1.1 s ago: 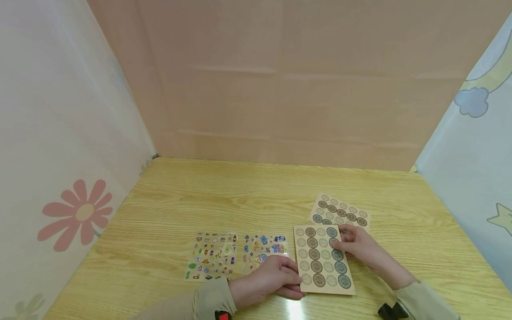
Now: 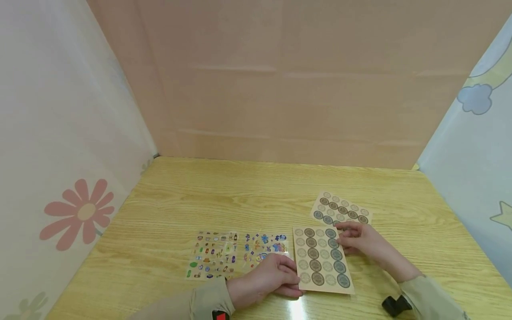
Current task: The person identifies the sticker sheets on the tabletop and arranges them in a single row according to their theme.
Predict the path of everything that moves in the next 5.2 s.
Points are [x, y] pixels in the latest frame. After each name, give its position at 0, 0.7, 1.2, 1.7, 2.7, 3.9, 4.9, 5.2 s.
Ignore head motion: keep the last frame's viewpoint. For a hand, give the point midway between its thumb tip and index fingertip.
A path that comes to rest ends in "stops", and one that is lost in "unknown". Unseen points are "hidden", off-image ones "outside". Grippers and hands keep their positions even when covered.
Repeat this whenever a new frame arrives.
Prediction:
right hand: [342, 237] [342, 236] [343, 235] [344, 235] [346, 236] [347, 237] [356, 260] [360, 257]

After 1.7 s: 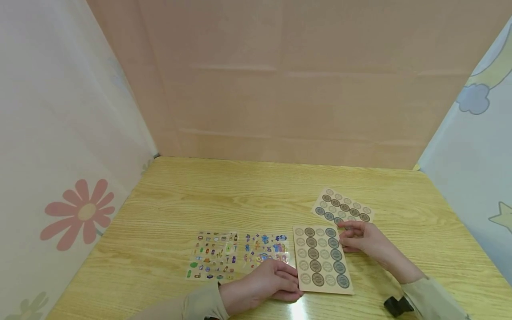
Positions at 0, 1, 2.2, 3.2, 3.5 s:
left hand: [304, 287] [301, 287] [300, 284] [303, 281] [304, 274]
right hand: [345, 235] [347, 236] [348, 237] [357, 260] [360, 257]

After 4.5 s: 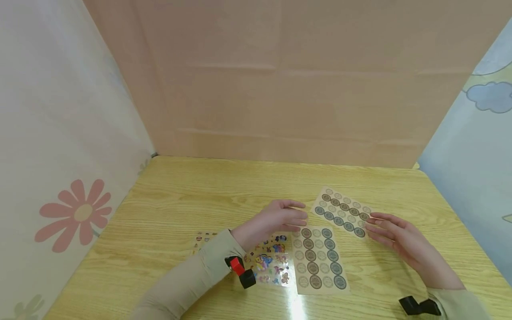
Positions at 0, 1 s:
left hand: [311, 214] [317, 200]
right hand: [381, 221] [391, 207]

